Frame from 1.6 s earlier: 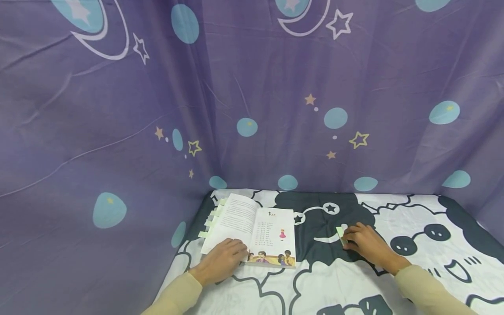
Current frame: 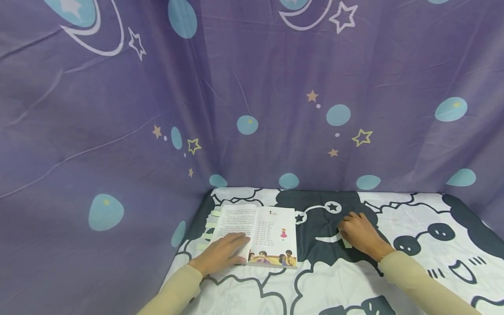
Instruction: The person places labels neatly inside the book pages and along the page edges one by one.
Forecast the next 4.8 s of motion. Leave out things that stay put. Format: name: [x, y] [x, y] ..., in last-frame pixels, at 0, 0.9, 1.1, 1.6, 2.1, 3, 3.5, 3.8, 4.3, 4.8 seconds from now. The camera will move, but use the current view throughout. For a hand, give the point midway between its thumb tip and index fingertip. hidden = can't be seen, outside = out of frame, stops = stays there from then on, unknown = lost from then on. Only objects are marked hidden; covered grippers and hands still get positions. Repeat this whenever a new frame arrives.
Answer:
pale green sticky label: hidden hidden hidden hidden hidden [341, 225] [341, 224] [339, 222] [332, 219] [321, 218]
right hand: [335, 230] [339, 229] [338, 228] [337, 229] [336, 226] [337, 224] [339, 223] [336, 221] [327, 219] [317, 219]

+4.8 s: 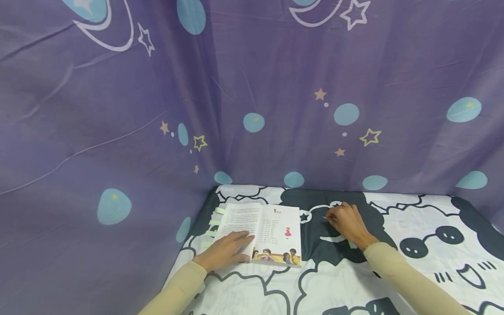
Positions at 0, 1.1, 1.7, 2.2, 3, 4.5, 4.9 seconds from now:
pale green sticky label: [326, 218] [297, 217] [297, 218] [296, 218] [294, 217] [306, 217] [306, 217]
right hand: [322, 219] [293, 214] [290, 216] [291, 218] [291, 219] [327, 233] [337, 238]

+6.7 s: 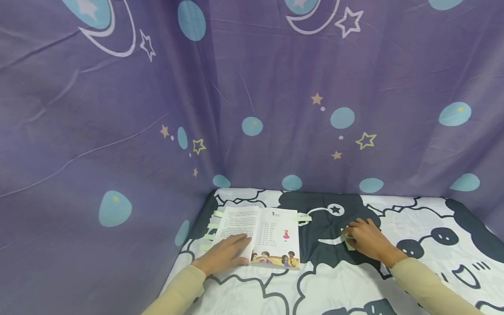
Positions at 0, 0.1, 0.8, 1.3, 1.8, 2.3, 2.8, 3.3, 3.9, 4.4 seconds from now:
pale green sticky label: hidden hidden hidden [343, 229] [343, 229] [343, 226] [341, 225] [339, 223] [331, 223] [323, 223]
right hand: [339, 238] [339, 237] [340, 232] [339, 229] [339, 228] [340, 226] [339, 224] [336, 224] [329, 224] [320, 224]

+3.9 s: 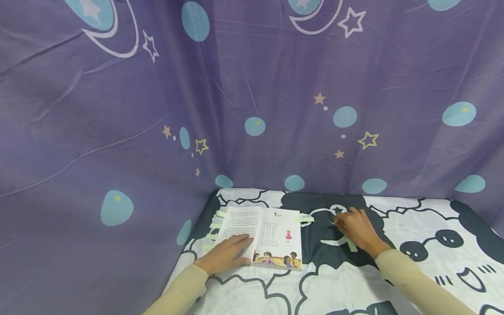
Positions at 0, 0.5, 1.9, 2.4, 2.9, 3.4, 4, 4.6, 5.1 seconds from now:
pale green sticky label: [333, 224] [325, 224] [297, 228] [297, 230] [296, 229] [295, 229] [302, 226] [306, 225] [306, 225]
right hand: [331, 225] [322, 225] [295, 227] [293, 228] [290, 230] [290, 231] [296, 231] [318, 233] [333, 238]

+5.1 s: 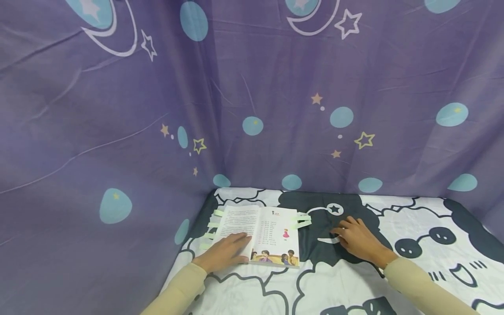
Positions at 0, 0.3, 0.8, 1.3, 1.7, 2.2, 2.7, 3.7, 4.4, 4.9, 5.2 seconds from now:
right hand: [330, 236] [336, 240] [340, 246] [341, 242] [340, 239] [337, 234] [337, 232] [338, 228] stops

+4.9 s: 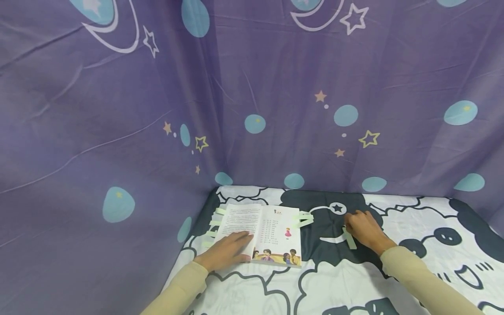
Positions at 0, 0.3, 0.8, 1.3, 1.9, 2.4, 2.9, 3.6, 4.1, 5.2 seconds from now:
pale green sticky label: [345, 227] [344, 226] [341, 225] [331, 227] [316, 231] [304, 232] [297, 235] [297, 236] [297, 236] [308, 235]
right hand: [342, 225] [342, 224] [337, 225] [327, 228] [313, 232] [300, 232] [291, 235] [292, 238] [293, 238] [316, 241]

